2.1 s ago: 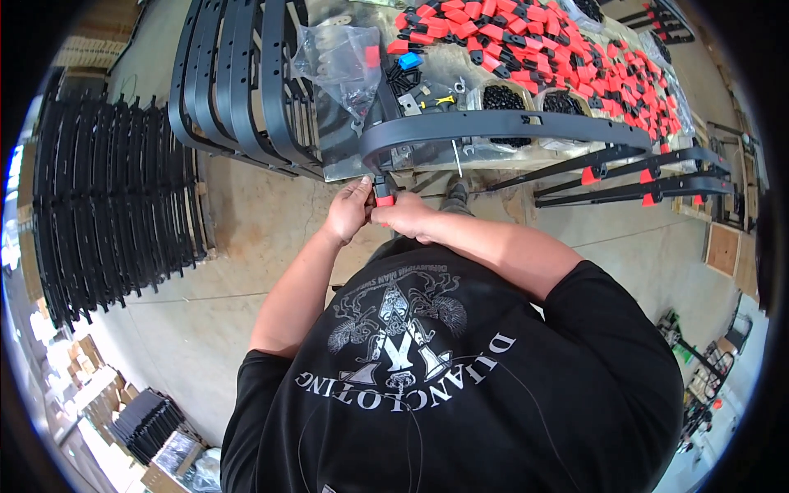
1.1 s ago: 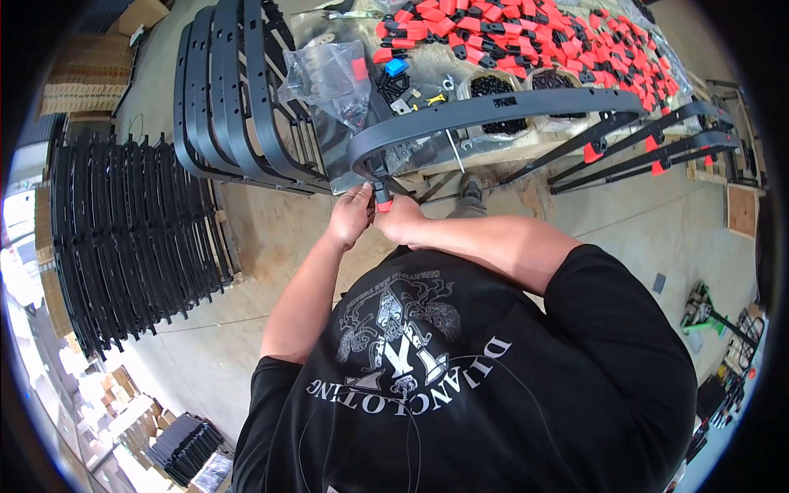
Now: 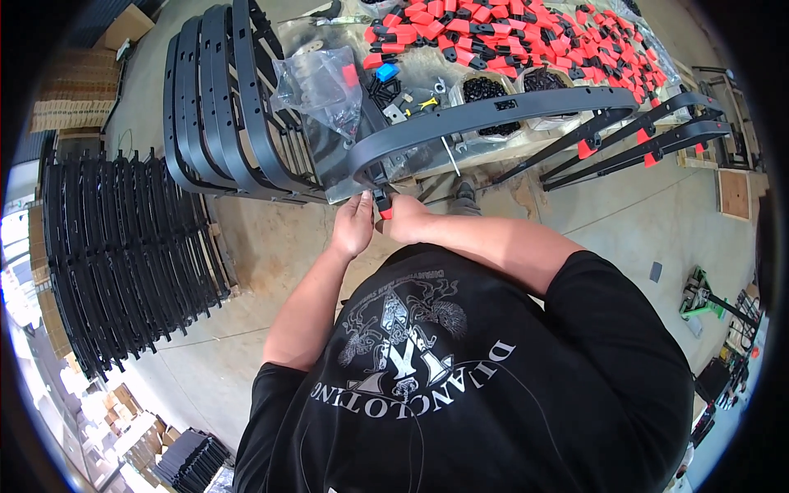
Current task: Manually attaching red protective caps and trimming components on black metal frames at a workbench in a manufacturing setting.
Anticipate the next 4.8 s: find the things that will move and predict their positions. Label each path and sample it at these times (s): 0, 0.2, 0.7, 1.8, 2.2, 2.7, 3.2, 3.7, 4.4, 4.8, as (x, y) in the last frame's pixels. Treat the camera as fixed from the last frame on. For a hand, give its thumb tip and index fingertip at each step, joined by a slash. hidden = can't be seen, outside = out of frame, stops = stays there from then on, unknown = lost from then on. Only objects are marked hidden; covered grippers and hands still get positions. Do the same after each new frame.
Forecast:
red and black plastic latch: (385, 207) (384, 207) (382, 207) (389, 213) (388, 208) (389, 217) (386, 204) (388, 202) (388, 200) (398, 194)
left hand: (366, 193)/(374, 211) (365, 193)/(376, 209) (367, 191)/(379, 206) (402, 233)/(385, 229) (414, 241)/(410, 227) (405, 235)/(396, 229) (397, 218)/(382, 210) (394, 211)/(369, 192) stops
right hand: (378, 228)/(386, 212) (378, 227)/(385, 213) (378, 227)/(383, 222) (427, 196)/(428, 208) (416, 185)/(407, 203) (409, 221)/(402, 225) (394, 195)/(393, 190) (394, 191)/(392, 185) (391, 183)/(395, 193) (401, 176)/(401, 183)

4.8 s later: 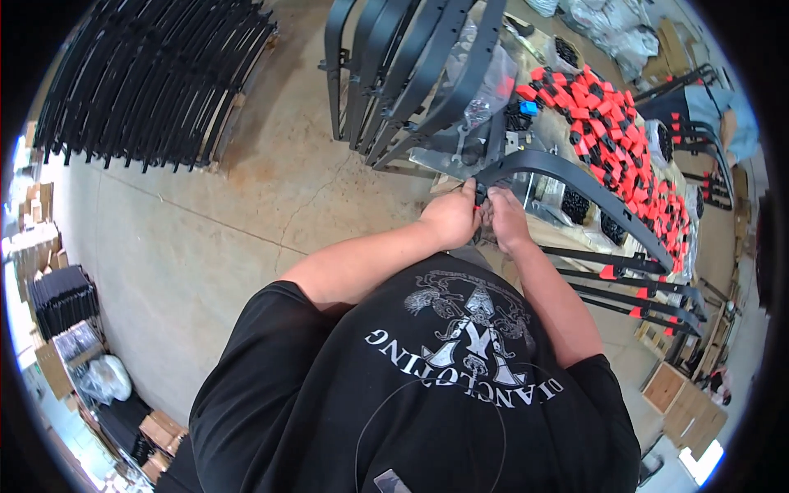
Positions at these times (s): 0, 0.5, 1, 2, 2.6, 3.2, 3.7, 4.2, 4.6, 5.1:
yellow and black T-handle hex key: (529, 189) (529, 189) (529, 189) (529, 189) (516, 197) (548, 160) (531, 239) (511, 250) (473, 227) (434, 181)
silver ratchet wrench: hidden hidden hidden hidden hidden hidden (546, 248) (527, 259) (557, 268) (534, 293)
left hand: (475, 213)/(464, 180) (479, 215)/(469, 181) (476, 213)/(468, 180) (469, 209)/(456, 175) (471, 212)/(459, 178) (479, 214)/(466, 178) (481, 210)/(466, 177) (508, 257)/(508, 235) (462, 228)/(465, 204) (433, 171)/(429, 177)
right hand: (492, 190)/(484, 193) (498, 189)/(491, 196) (496, 186)/(486, 193) (515, 202)/(530, 206) (521, 168)/(523, 160) (535, 160)/(534, 164) (536, 255)/(539, 249) (525, 275)/(520, 252) (545, 280)/(543, 279) (526, 299)/(528, 302)

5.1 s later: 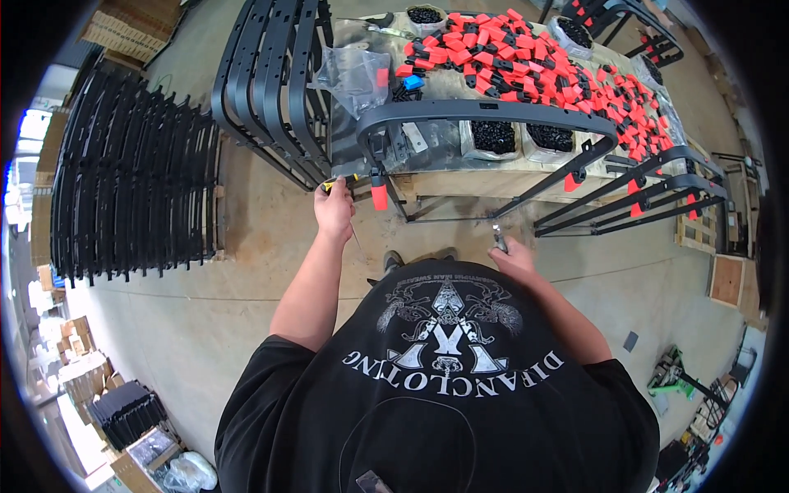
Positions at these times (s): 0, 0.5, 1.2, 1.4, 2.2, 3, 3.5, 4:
yellow and black T-handle hex key: (341, 185) (351, 178) stops
silver ratchet wrench: (499, 240) (472, 252) (395, 187) (395, 189) (395, 191) (395, 212) (397, 185) (392, 217)
left hand: (340, 178)/(341, 183) (348, 172)/(351, 173) (354, 171)/(355, 171) (353, 174)/(354, 173) (355, 176)/(354, 175) (355, 174)/(355, 174) (363, 171)/(357, 176) (363, 170)/(357, 175)
right hand: (492, 249)/(500, 253) (463, 261)/(475, 265) (399, 202)/(405, 190) (397, 202)/(402, 183) (391, 205)/(405, 189) (378, 197)/(379, 201) (387, 208)/(394, 207) (383, 198)/(387, 202)

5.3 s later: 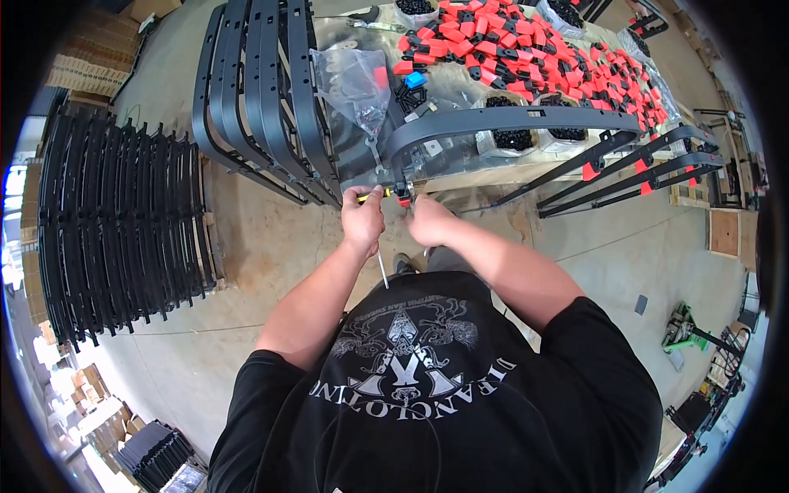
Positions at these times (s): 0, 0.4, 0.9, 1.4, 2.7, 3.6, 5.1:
yellow and black T-handle hex key: (374, 198) (367, 203) (366, 203) (364, 209) (403, 228) (594, 176) (588, 157)
silver ratchet wrench: (414, 210) (406, 210) (410, 227) (407, 214) (518, 215) (551, 190) (558, 187)
left hand: (373, 192)/(366, 198) (371, 190)/(364, 195) (370, 190)/(361, 194) (393, 231)/(384, 227) (408, 237)/(410, 236) (564, 177)/(554, 169) (563, 185)/(557, 182)
right hand: (404, 219)/(407, 214) (401, 218)/(410, 221) (397, 229)/(401, 225) (395, 236)/(403, 222) (518, 227)/(514, 226) (595, 178)/(589, 173) (591, 145)/(584, 163)

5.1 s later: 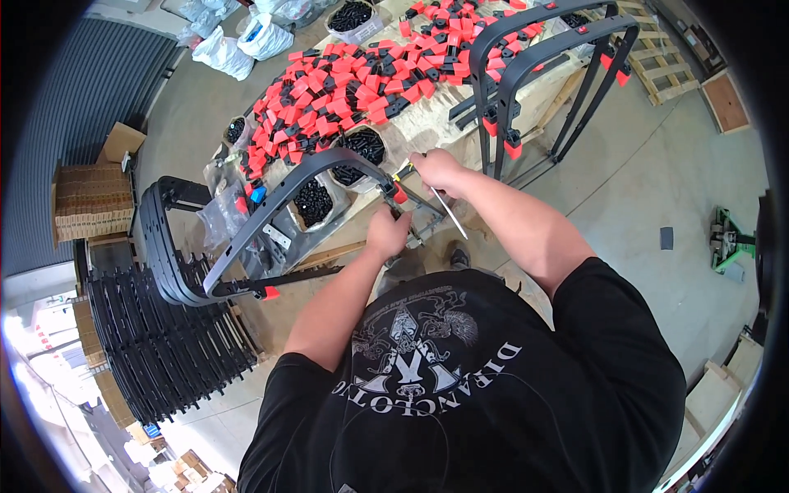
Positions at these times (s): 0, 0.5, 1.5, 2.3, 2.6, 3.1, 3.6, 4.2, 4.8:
yellow and black T-handle hex key: (417, 173) (419, 171) (420, 168) (421, 168) (422, 168) (418, 168) (423, 170) (421, 169) (479, 184)
silver ratchet wrench: (399, 222) (405, 226) (398, 224) (379, 214) (404, 230) (393, 218) (406, 221) (336, 221) (282, 250)
left hand: (404, 217)/(399, 216) (408, 219)/(402, 222) (408, 218)/(404, 218) (404, 209)/(410, 215) (409, 211)/(408, 219) (406, 211)/(405, 218) (413, 214)/(396, 211) (354, 224)/(354, 226) (302, 236)/(297, 231)
right hand: (410, 159)/(418, 180) (408, 165)/(424, 168) (404, 172)/(427, 168) (403, 173)/(426, 170) (404, 171)/(428, 167) (404, 175)/(426, 169) (435, 220)/(449, 219) (432, 189)/(440, 172) (441, 175)/(460, 162)

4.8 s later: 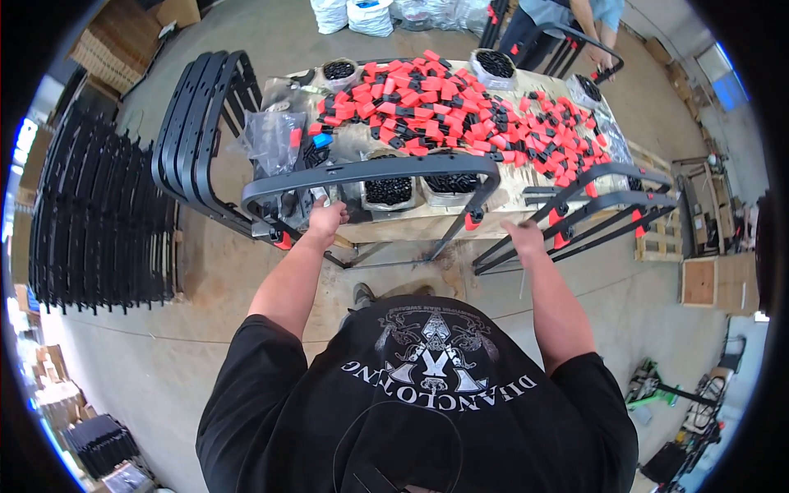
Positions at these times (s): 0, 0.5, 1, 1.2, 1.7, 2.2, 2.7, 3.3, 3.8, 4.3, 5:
black U-shaped metal frame: (374, 169) (374, 169) (374, 169) (371, 181) (387, 193) (381, 197) (381, 192) (380, 192) (374, 200) (375, 203) (382, 196)
yellow and black T-handle hex key: (521, 253) (366, 220) (355, 183) stops
silver ratchet wrench: (325, 205) (340, 183) stops
left hand: (345, 204)/(336, 196) (329, 291)/(327, 287) (297, 249)/(287, 244) (294, 228)/(283, 231) (293, 237)/(283, 237) (292, 252)/(289, 255) (288, 238)/(286, 248) (278, 235)/(285, 251) (287, 244)/(282, 259) (300, 245)/(293, 247) (303, 238)/(301, 232)
right hand: (502, 230)/(514, 229) (356, 225)/(358, 213) (419, 252)/(433, 245) (463, 224)/(485, 224) (469, 235)/(476, 237) (463, 228)/(473, 234) (484, 217)/(480, 229) (484, 218)/(480, 233) (481, 221)/(484, 234) (473, 231)/(482, 235) (480, 232)/(487, 234)

